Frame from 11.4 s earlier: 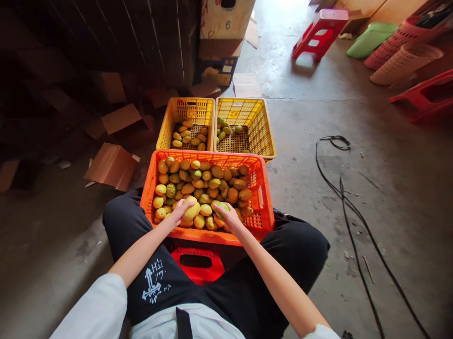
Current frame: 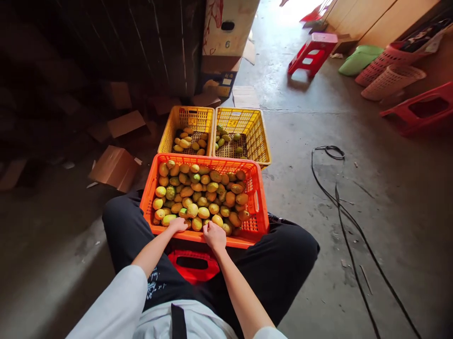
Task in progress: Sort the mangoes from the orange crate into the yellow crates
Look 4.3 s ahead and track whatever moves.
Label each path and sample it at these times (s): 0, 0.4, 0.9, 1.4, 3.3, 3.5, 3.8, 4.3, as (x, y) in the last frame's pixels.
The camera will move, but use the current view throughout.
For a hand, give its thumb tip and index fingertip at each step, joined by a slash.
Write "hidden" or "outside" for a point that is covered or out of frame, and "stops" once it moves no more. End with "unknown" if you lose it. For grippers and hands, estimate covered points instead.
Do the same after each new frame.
bumpy green fruit: (170, 193) (170, 193) hidden hidden (164, 222) (162, 221) (159, 223) (174, 220)
small greenish mango: hidden hidden hidden hidden (222, 206) (219, 203) (222, 211) (211, 226)
left hand: (194, 214)/(193, 213) (179, 211)/(179, 208) (175, 197)/(172, 186) (171, 201)/(173, 197) (160, 211)/(166, 212) (159, 210)/(164, 211) (151, 209)/(165, 210) (168, 213)/(175, 210)
right hand: (207, 225)/(206, 229) (208, 225)/(207, 229) (209, 227)/(207, 231) (207, 227)/(206, 229) (223, 199)/(219, 199) (222, 196)/(217, 198) (223, 202)/(219, 202) (211, 219)/(211, 214)

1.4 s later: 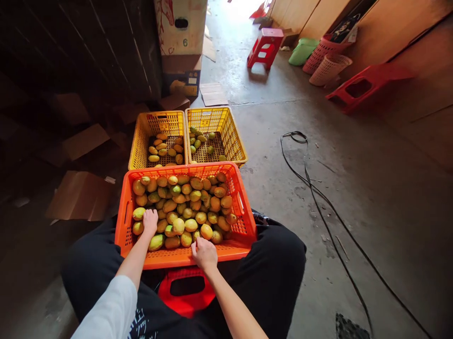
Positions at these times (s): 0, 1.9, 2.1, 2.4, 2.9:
bumpy green fruit: hidden (143, 258) (140, 257) (137, 262) (156, 251)
small greenish mango: hidden (208, 216) (203, 215) (205, 230) (196, 250)
left hand: (154, 221)/(155, 215) (137, 243)/(145, 242) (136, 243)/(142, 242) (124, 246)/(143, 241) (148, 243)/(156, 236)
right hand: (196, 242)/(195, 245) (207, 208)/(203, 208) (205, 207)/(201, 208) (204, 221)/(201, 219) (194, 245)/(195, 234)

